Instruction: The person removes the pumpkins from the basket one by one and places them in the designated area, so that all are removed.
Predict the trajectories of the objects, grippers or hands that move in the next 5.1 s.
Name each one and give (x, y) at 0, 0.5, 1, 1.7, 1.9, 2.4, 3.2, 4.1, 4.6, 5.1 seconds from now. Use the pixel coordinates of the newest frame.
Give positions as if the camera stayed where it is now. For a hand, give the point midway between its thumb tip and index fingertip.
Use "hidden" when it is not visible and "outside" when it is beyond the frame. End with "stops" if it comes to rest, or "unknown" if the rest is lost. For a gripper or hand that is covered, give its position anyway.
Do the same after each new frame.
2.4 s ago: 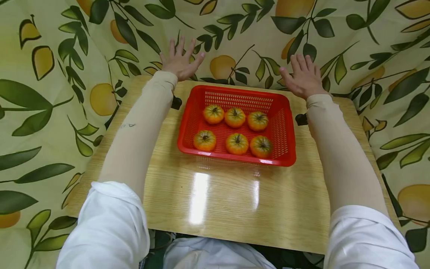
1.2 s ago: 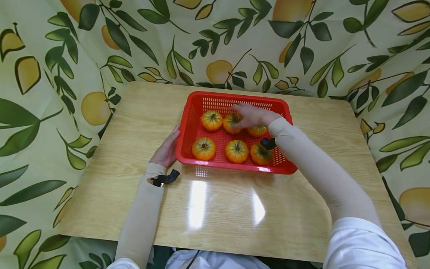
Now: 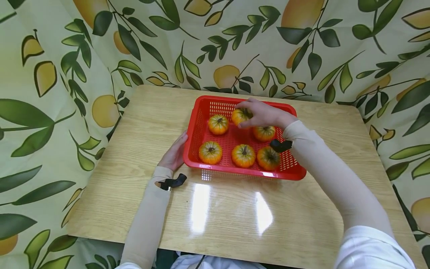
small orange pumpkin: (242, 117) (251, 115) (267, 109) (297, 104) (302, 104) (314, 111) (304, 124) (297, 129) stops
left hand: (192, 131) (192, 131) (193, 131) (191, 135) (190, 137) (187, 135) (184, 134) stops
right hand: (239, 117) (247, 116) (264, 108) (294, 101) (300, 102) (311, 107) (302, 121) (296, 127) (294, 129) (293, 130)

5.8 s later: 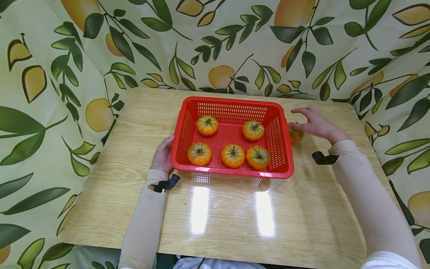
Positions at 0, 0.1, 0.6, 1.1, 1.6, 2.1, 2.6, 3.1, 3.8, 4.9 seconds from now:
small orange pumpkin: (253, 130) (253, 130) (253, 130) (253, 130) (253, 130) (253, 130) (250, 130) (249, 130) (248, 129) (264, 115)
right hand: (293, 119) (294, 114) (283, 104) (262, 106) (249, 117) (245, 125) (245, 130) (244, 131) (246, 129) (259, 113)

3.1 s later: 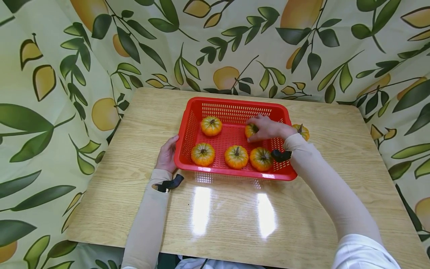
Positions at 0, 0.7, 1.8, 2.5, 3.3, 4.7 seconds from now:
small orange pumpkin: (254, 131) (253, 130) (268, 116) (289, 111) (309, 112) (325, 125)
right hand: (249, 132) (250, 130) (264, 115) (284, 108) (305, 107) (324, 118)

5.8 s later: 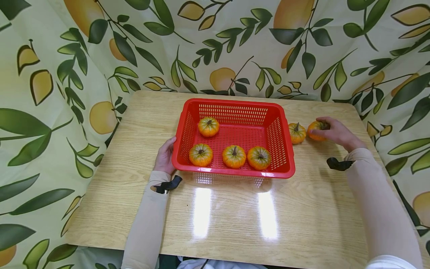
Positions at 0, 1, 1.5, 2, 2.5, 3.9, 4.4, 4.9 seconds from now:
right hand: (318, 124) (316, 126) (315, 127) (317, 125) (315, 113) (253, 125) (240, 135) (233, 143)

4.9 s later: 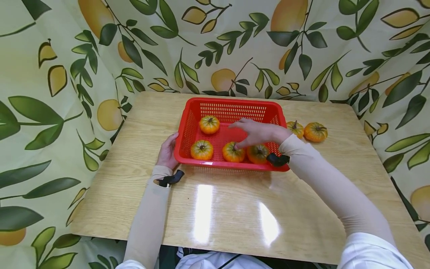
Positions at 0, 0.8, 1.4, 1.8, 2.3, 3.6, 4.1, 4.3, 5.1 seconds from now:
small orange pumpkin: (234, 152) (234, 152) (234, 152) (234, 151) (233, 144) (242, 120) (251, 114) (255, 112) (276, 109)
right hand: (233, 139) (229, 146) (227, 149) (228, 152) (229, 146) (238, 118) (246, 111) (250, 110) (273, 102)

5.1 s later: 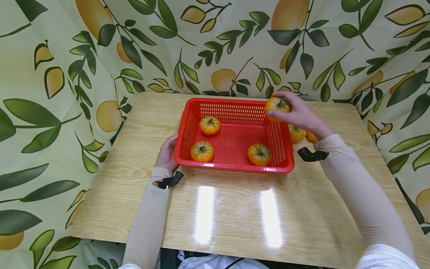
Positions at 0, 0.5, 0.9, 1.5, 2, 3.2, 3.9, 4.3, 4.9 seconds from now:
small orange pumpkin: (277, 109) (291, 109) (299, 109) (316, 108) (331, 110) (349, 117) (352, 124) (351, 127) (347, 130)
right hand: (274, 103) (287, 102) (297, 102) (315, 100) (330, 101) (352, 108) (356, 115) (356, 118) (351, 122)

